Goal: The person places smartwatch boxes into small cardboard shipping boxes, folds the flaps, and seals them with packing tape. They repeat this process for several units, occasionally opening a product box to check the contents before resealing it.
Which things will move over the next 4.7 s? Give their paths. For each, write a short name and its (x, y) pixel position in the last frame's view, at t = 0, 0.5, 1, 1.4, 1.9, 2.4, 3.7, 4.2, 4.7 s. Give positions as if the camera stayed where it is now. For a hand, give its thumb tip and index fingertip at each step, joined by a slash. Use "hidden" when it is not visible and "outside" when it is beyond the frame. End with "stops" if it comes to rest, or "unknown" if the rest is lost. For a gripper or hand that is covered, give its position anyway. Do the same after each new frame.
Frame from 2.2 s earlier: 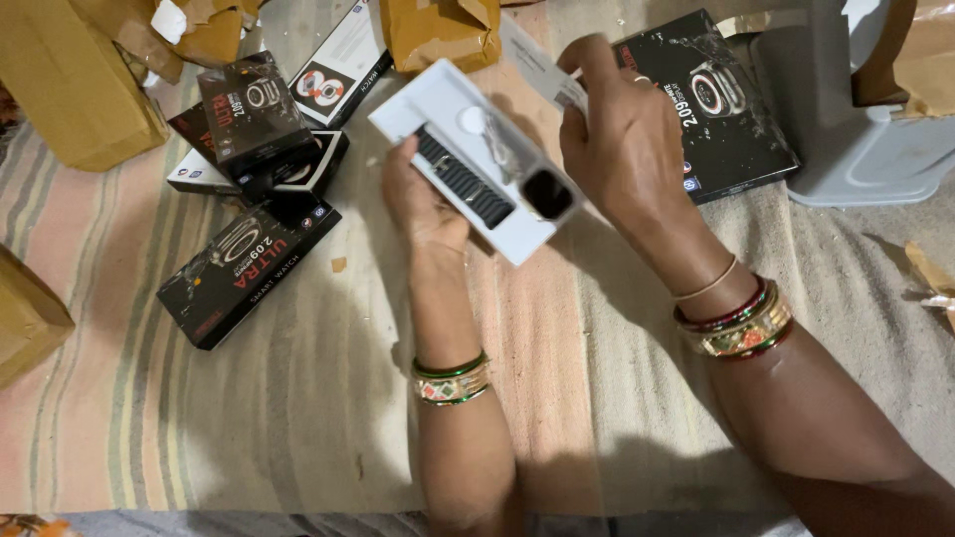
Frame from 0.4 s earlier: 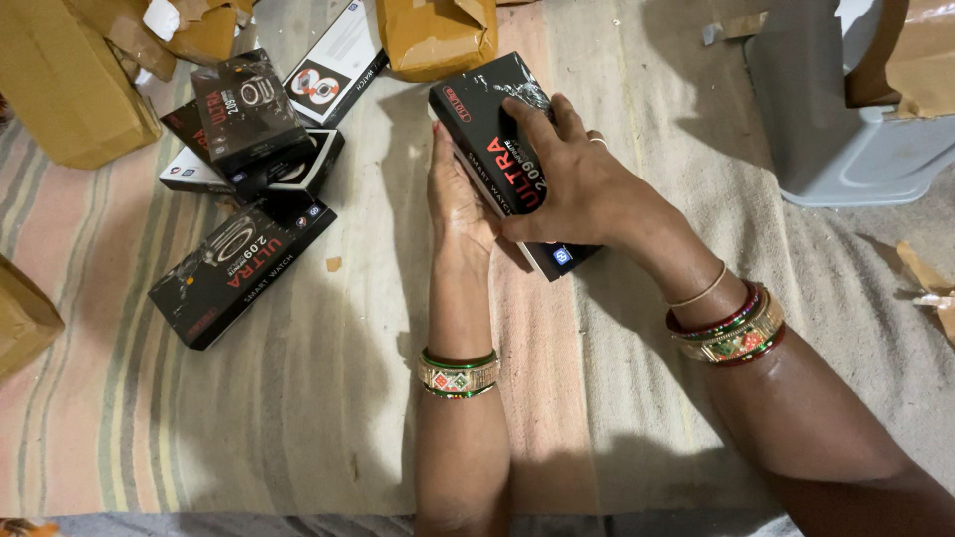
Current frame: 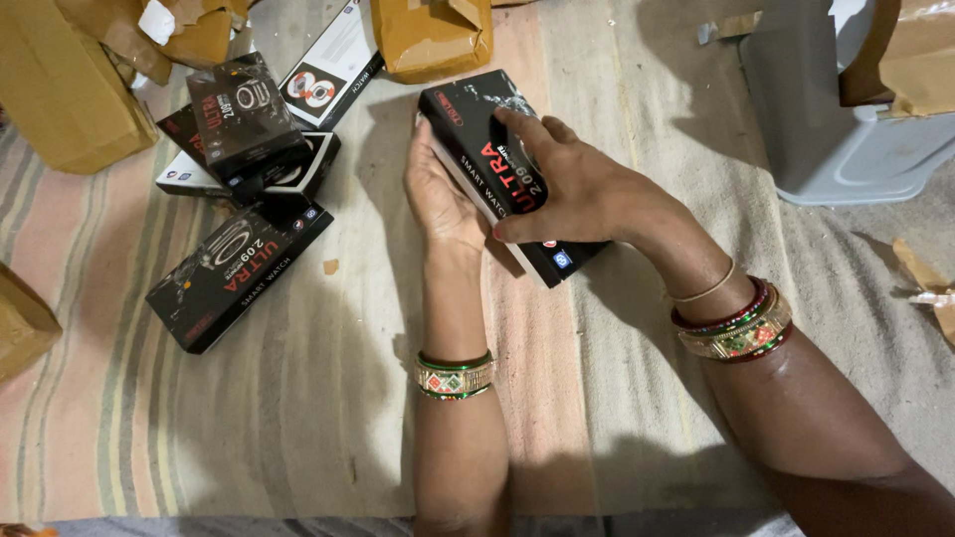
black ULTRA smartwatch box (lid): (507, 176) (499, 183) (468, 164) (524, 157) (521, 147) (523, 137) (526, 145) (562, 91) outside
left hand: (419, 121)/(449, 98) (390, 114)/(474, 94) (392, 119)/(445, 102) (460, 104)/(477, 103) (448, 91)/(481, 105) (466, 95)/(487, 98) unknown
right hand: (506, 240)/(509, 108) (494, 238)/(499, 119) (485, 253)/(489, 142) (529, 156)/(553, 91) (528, 155)/(532, 99) (525, 112)/(523, 115) (537, 134)/(546, 126) (584, 85)/(597, 66) outside

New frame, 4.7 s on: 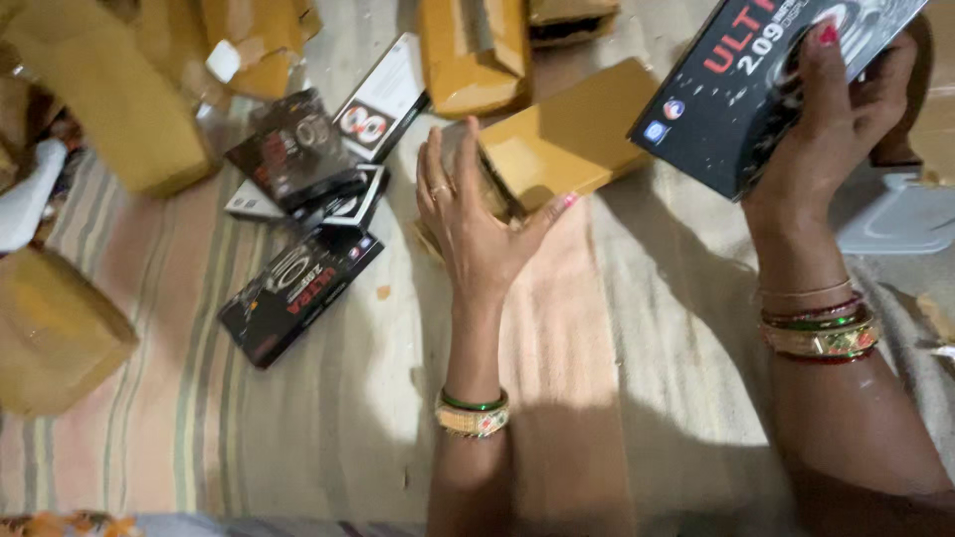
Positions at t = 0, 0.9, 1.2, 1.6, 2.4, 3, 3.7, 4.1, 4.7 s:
black ULTRA smartwatch box (lid): (776, 67) (667, 99) (621, 134) (730, 161) outside (893, 284) (860, 312) (883, 291) (837, 301)
brown cardboard shipping box: (567, 137) (612, 287) (612, 287) (669, 371) (505, 414) (502, 448) (540, 402) (563, 424) (537, 462)
brown cardboard shipping box with torn end: (500, 194) (473, 197) (505, 184) stops
left hand: (565, 205)/(476, 118) (466, 235)/(470, 238) (567, 250)/(516, 230) (626, 350)/(624, 344) (597, 287)/(563, 274) (638, 360)/(608, 317) (587, 299)/(568, 257) (592, 289)/(585, 284) (640, 365)/(597, 319)
right hand: (830, 33)/(843, 25) (691, 92)/(698, 77) (644, 122)/(634, 105) (759, 163)/(763, 127) outside (879, 326)/(948, 280) (872, 335)/(930, 290) (842, 342)/(950, 289) (808, 357)/(907, 301)

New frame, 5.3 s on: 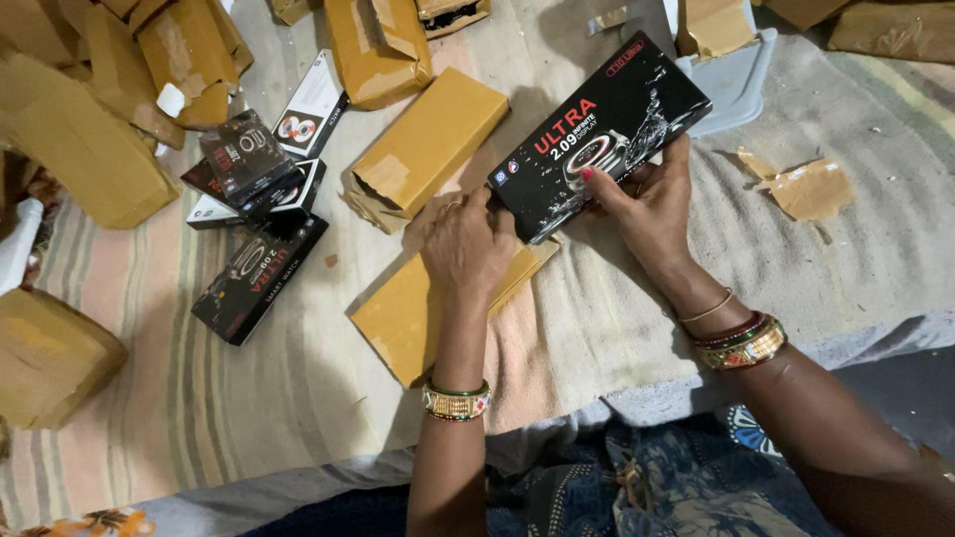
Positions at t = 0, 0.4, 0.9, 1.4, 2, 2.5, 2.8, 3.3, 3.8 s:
black ULTRA smartwatch box (lid): (600, 137) (639, 117) (615, 136) (590, 139) (553, 165) (540, 179) (537, 167) (528, 134) (570, 140)
brown cardboard shipping box: (440, 295) (436, 296) (438, 294) (435, 293) (434, 289) (435, 285) (478, 250) (525, 212) (528, 208)
left hand: (498, 214)/(485, 197) (536, 225)/(509, 198) (539, 251)/(489, 184) (558, 247)/(494, 199) (547, 287)/(474, 180) (536, 281)/(468, 176) (569, 245)/(495, 122) (611, 177)/(478, 95) (614, 201)/(512, 109)
right hand: (590, 170)/(641, 115) (620, 157)/(703, 113) (608, 165)/(667, 119) (582, 184)/(649, 120) (556, 204)/(590, 134) (585, 171)/(607, 119) (567, 215)/(547, 188) (592, 138)/(610, 41) (605, 134)/(599, 71)

